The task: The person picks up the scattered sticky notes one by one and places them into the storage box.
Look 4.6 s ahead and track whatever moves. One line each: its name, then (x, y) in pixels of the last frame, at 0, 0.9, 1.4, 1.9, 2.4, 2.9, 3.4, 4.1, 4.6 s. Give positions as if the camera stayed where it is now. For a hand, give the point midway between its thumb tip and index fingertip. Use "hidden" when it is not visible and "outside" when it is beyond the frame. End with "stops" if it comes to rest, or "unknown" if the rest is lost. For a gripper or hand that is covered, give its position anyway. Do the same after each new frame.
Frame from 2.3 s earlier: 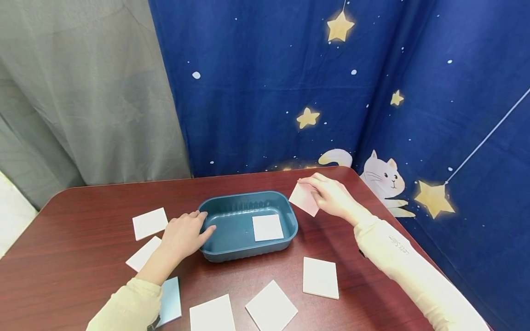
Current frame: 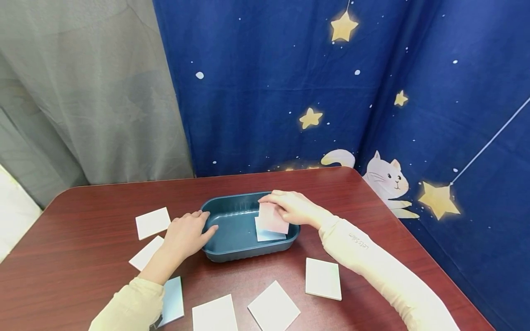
pink sticky note pad: (274, 218) (270, 229) stops
right hand: (263, 205) (258, 214) (257, 216) (256, 217) (256, 218) (259, 217) (264, 214) (276, 209) (288, 203)

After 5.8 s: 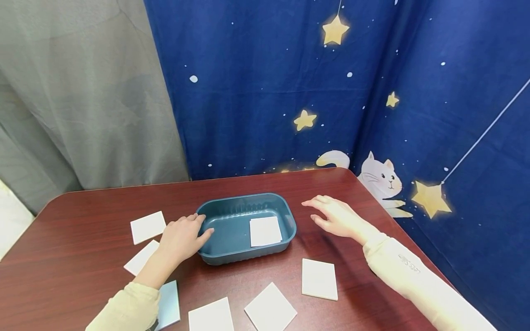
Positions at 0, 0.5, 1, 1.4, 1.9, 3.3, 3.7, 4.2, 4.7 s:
right hand: (303, 211) (305, 217) (307, 225) (308, 232) (308, 243) (304, 271) (304, 273) (304, 281) (304, 283)

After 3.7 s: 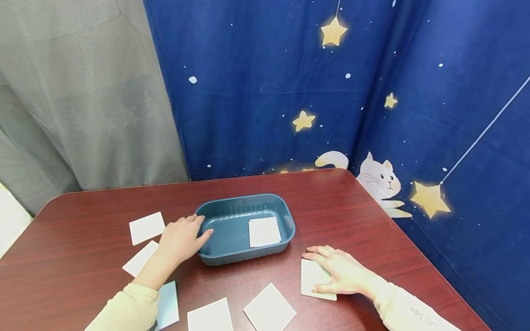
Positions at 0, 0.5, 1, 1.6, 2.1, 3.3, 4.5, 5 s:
pale green sticky note pad: (317, 279) (317, 279) (317, 280) (317, 279) (317, 279) (319, 274) (322, 252) (319, 243)
right hand: (304, 274) (303, 281) (303, 283) (304, 283) (304, 284) (306, 279) (310, 257) (307, 248)

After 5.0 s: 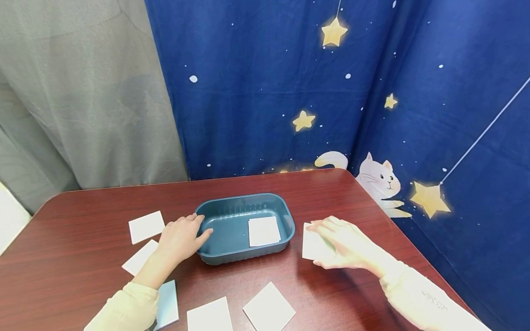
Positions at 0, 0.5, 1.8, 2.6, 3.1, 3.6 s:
pale green sticky note pad: (319, 243) (314, 237) (289, 220) (278, 217) (271, 219) (268, 226)
right hand: (306, 247) (301, 240) (276, 224) (263, 221) (258, 223) (255, 231)

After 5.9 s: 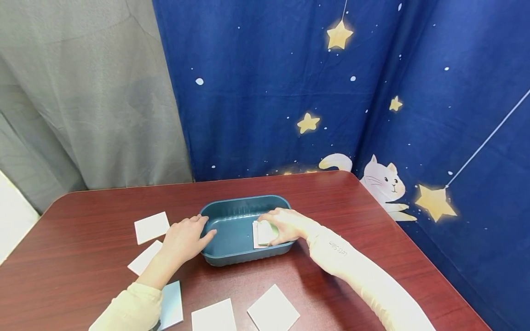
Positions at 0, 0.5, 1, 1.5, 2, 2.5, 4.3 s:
right hand: (258, 235) (259, 235) (257, 235) (256, 231) (259, 226) (263, 226) (275, 284)

